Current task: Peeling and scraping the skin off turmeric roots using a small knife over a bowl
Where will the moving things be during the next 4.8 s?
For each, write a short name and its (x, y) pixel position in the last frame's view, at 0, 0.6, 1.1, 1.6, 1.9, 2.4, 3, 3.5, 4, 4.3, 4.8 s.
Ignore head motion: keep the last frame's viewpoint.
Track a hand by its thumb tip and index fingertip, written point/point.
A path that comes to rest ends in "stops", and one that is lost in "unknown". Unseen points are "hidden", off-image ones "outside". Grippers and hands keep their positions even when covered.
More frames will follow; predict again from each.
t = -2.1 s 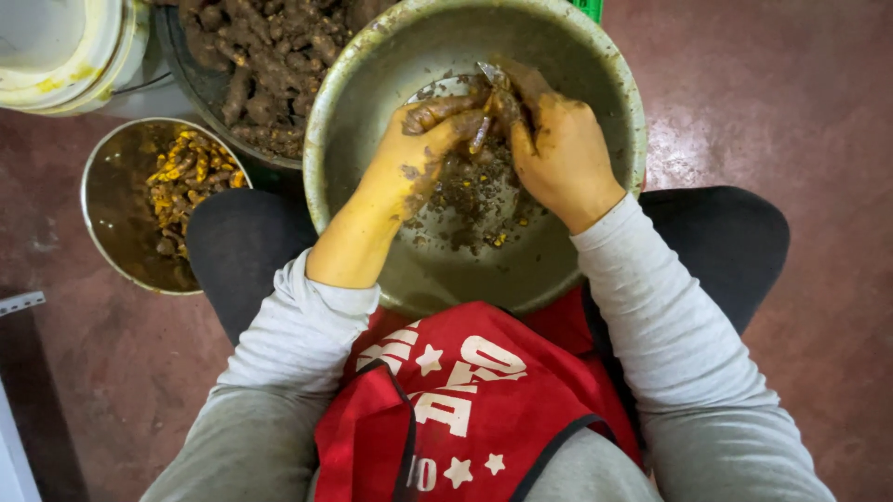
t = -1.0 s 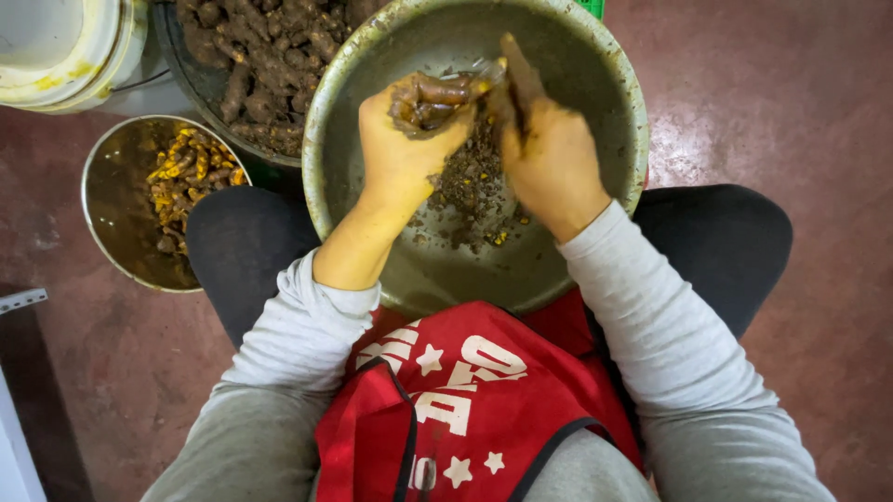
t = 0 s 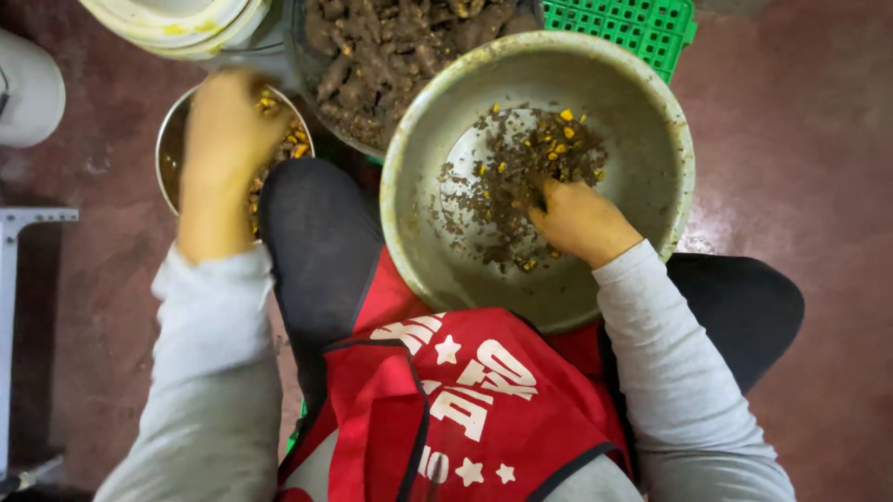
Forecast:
small kitchen knife: hidden hidden hidden (553, 149) (546, 153) (535, 159) (527, 171) (535, 166) (531, 171) (573, 150) (555, 147)
finger-shaped turmeric root: hidden hidden (427, 98) (515, 132) (531, 135) (537, 134) (535, 145) (534, 140) (527, 135) (544, 125) (513, 117)
left hand: (283, 111)/(280, 90) (374, 60)/(378, 54) (423, 52)/(443, 63) (492, 81)/(511, 75) (494, 73)/(554, 115) (553, 93)/(554, 115) (546, 130)/(547, 126) (538, 109)/(536, 95) (510, 63)/(558, 108) (565, 124)/(569, 116) (524, 74)/(536, 92)
right hand: (524, 208)/(545, 197) (517, 208)/(546, 206) (540, 188)/(553, 186) (551, 163)/(563, 179) (544, 178)/(551, 161) (520, 170)/(517, 184) (527, 192)/(536, 191) (504, 187)/(499, 180) (495, 193)/(513, 169) (538, 176)/(585, 111) (557, 185)/(563, 179)

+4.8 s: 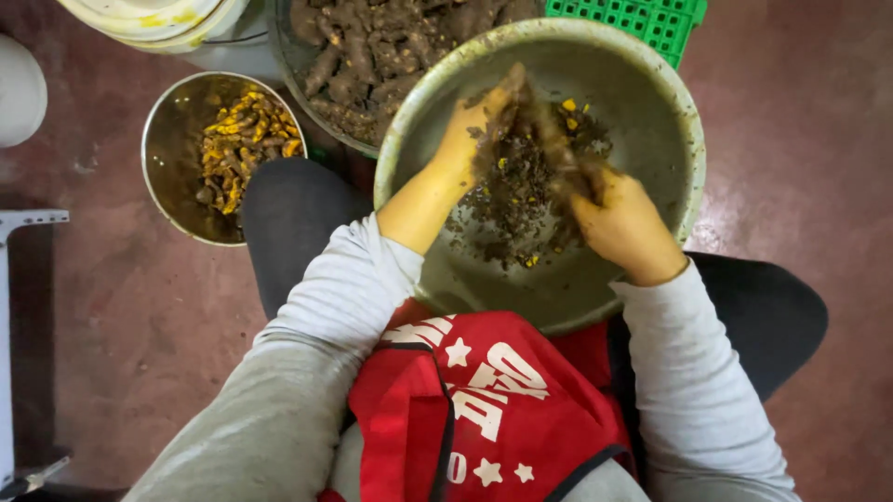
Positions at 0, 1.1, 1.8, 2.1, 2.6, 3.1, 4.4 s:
small kitchen knife: (555, 145) (513, 179) (537, 164) (531, 171) (524, 145) (534, 138) (509, 177)
finger-shaped turmeric root: (511, 114) (508, 135) (503, 133) (504, 131) (510, 127) (503, 125) (515, 134)
left hand: (521, 69)/(534, 87) (485, 90)/(529, 114) (475, 85)/(515, 97) (488, 83)/(526, 98) (503, 86)/(542, 108) (511, 96)/(529, 95) (485, 83)/(533, 109)
right hand: (558, 186)/(564, 178) (526, 213)/(533, 208) (543, 201)/(551, 186) (532, 196)/(542, 196) (520, 187)/(516, 164) (531, 185)/(540, 174) (519, 210)/(525, 202)

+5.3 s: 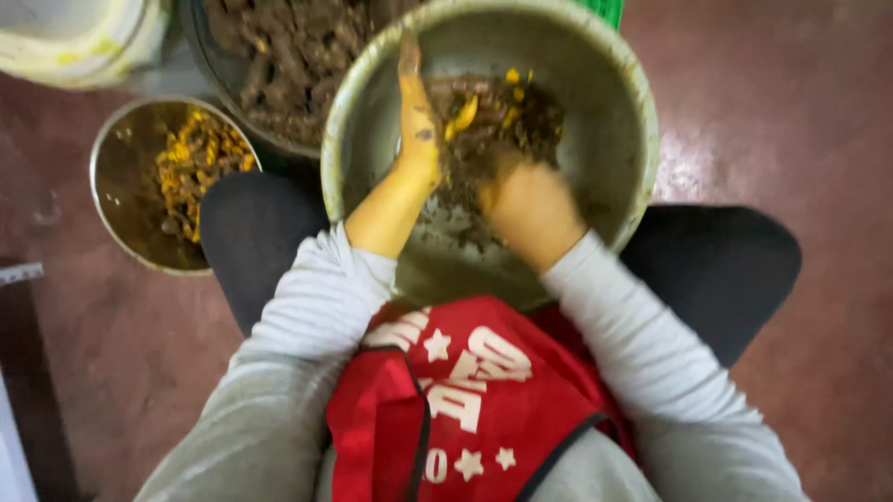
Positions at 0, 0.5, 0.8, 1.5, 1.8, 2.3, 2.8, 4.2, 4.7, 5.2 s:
small kitchen knife: (465, 157) (467, 156) (502, 93) (496, 87) (489, 93) (508, 86) (518, 89) hidden hidden hidden
finger-shaped turmeric root: (462, 116) (460, 107) (462, 111) (471, 124) (475, 128) (479, 120) (481, 121) (457, 114) (453, 101) (452, 95)
left hand: (413, 86)/(403, 42) (394, 48)/(401, 26) (433, 62)/(485, 85) (419, 61)/(494, 99) (426, 55)/(517, 80) (458, 80)/(458, 60) (447, 99)/(449, 62) (411, 62)/(406, 39) (414, 52)/(439, 45) (474, 87)/(465, 106)
right hand: (489, 185)/(493, 163) (480, 190)/(485, 173) (512, 139)/(524, 140) (512, 139)/(516, 134) (487, 139)/(494, 123) (485, 127)/(483, 131) (481, 131)/(481, 138) (495, 154)/(508, 149) (505, 182)/(525, 183) (502, 190)/(518, 186)

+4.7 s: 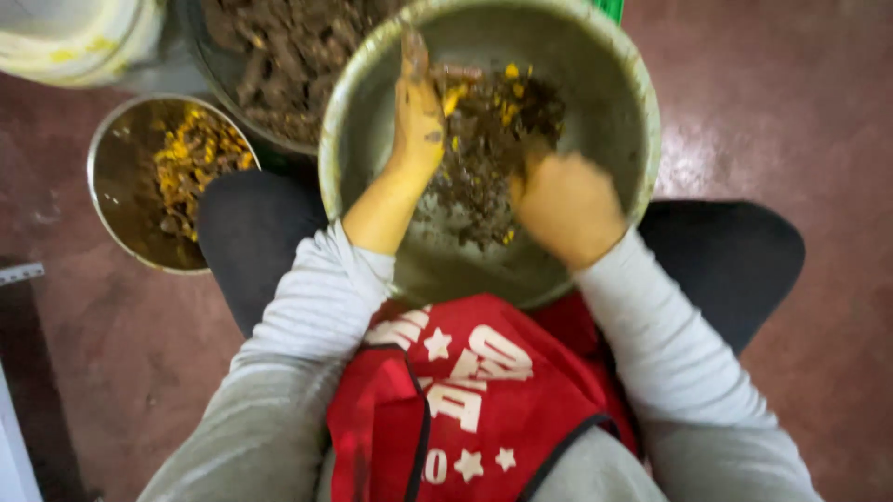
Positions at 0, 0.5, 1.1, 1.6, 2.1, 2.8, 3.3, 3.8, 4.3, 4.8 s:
small kitchen knife: hidden hidden hidden (477, 143) (482, 124) (489, 96) (479, 102) (495, 80) (511, 70) (500, 76)
finger-shaped turmeric root: (452, 99) (451, 93) (449, 103) (457, 108) (446, 101) (454, 109) (466, 125) (471, 108) (476, 90) (472, 99)
left hand: (412, 49)/(437, 42) (474, 85)/(464, 104) (374, 31)/(479, 77) (427, 72)/(480, 81) (409, 59)/(471, 75) (411, 48)/(486, 72) (439, 54)/(502, 66) (465, 81)/(486, 69) (447, 45)/(503, 67) (423, 60)/(493, 74)
right hand: (505, 181)/(526, 182) (502, 189)/(518, 185) (496, 155)/(509, 146) (485, 167)/(496, 164) (480, 174)/(488, 163) (500, 146)/(515, 145) (470, 148)/(469, 140) (490, 127)/(481, 119) (508, 119)/(513, 99) (503, 132)/(510, 121)

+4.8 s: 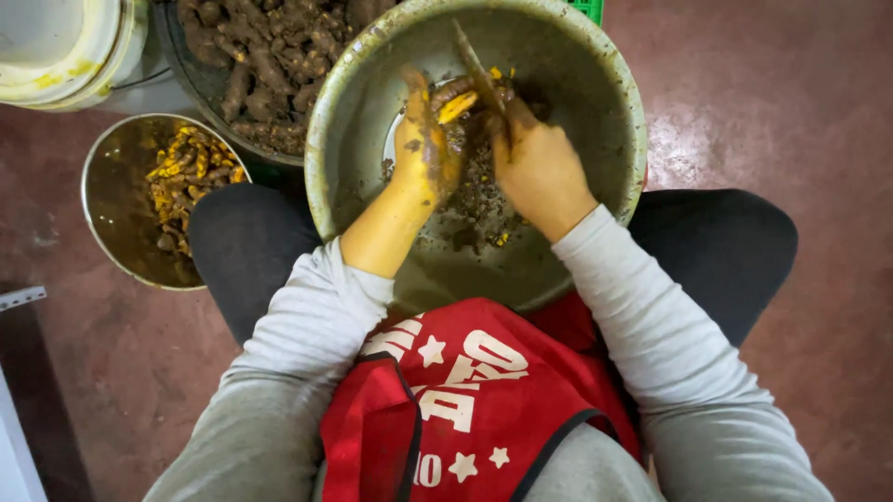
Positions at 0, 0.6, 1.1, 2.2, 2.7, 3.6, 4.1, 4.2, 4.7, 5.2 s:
small kitchen knife: (483, 81) (480, 110) (447, 137) (450, 129) (443, 157) (465, 124) (449, 158) (448, 134) (472, 122) (465, 136)
finger-shaped turmeric root: (456, 106) (450, 106) (437, 102) (433, 98) (427, 99) (421, 90) (422, 97) (426, 87) (423, 92) (418, 93)
left hand: (404, 70)/(476, 80) (395, 90)/(425, 70) (394, 74)/(461, 72) (357, 50)/(472, 83) (358, 50)/(465, 81) (353, 29)/(449, 71) (347, 47)/(427, 51) (352, 48)/(403, 36) (360, 35)/(458, 59) (394, 23)/(445, 44)
right hand: (489, 136)/(496, 125) (481, 151)/(487, 144) (463, 169)/(468, 154) (470, 178)/(482, 181) (462, 192)/(473, 192) (482, 175)/(494, 151) (457, 193)/(471, 183) (472, 184)/(485, 176) (482, 170)/(495, 164) (481, 184)/(487, 169)

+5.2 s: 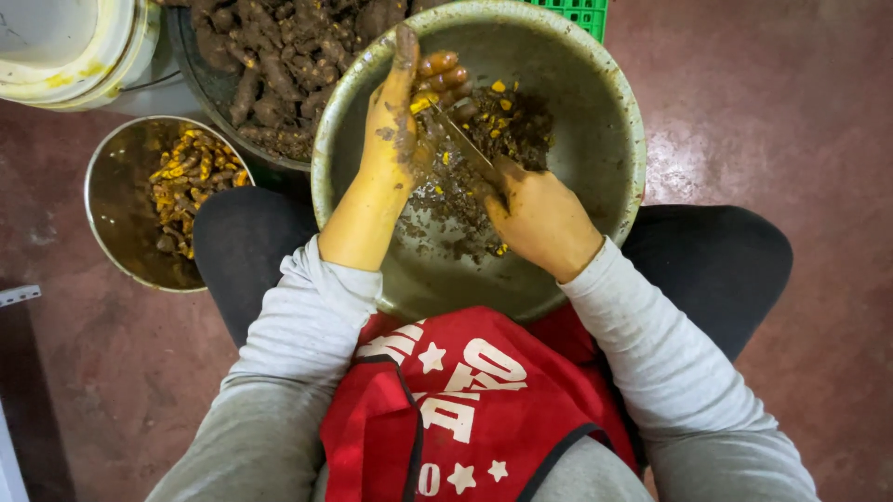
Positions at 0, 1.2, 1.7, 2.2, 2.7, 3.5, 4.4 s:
small kitchen knife: (469, 146) (472, 139) (459, 155) (471, 151) (489, 126) (482, 130) (478, 111)
finger-shaped turmeric root: (424, 103) (427, 106) (439, 103) (438, 108) (440, 113) (446, 126) (431, 116)
left hand: (404, 35)/(452, 57) (366, 39)/(453, 57) (369, 46)/(453, 46) (404, 56)/(450, 30) (394, 43)/(455, 39) (429, 69)/(449, 31) (388, 55)/(444, 52)
right hand: (483, 193)/(489, 178) (487, 196)/(497, 183) (467, 196)/(475, 193) (482, 198)/(492, 195) (503, 179)/(510, 168) (493, 182)/(499, 173) (482, 171)/(489, 154)

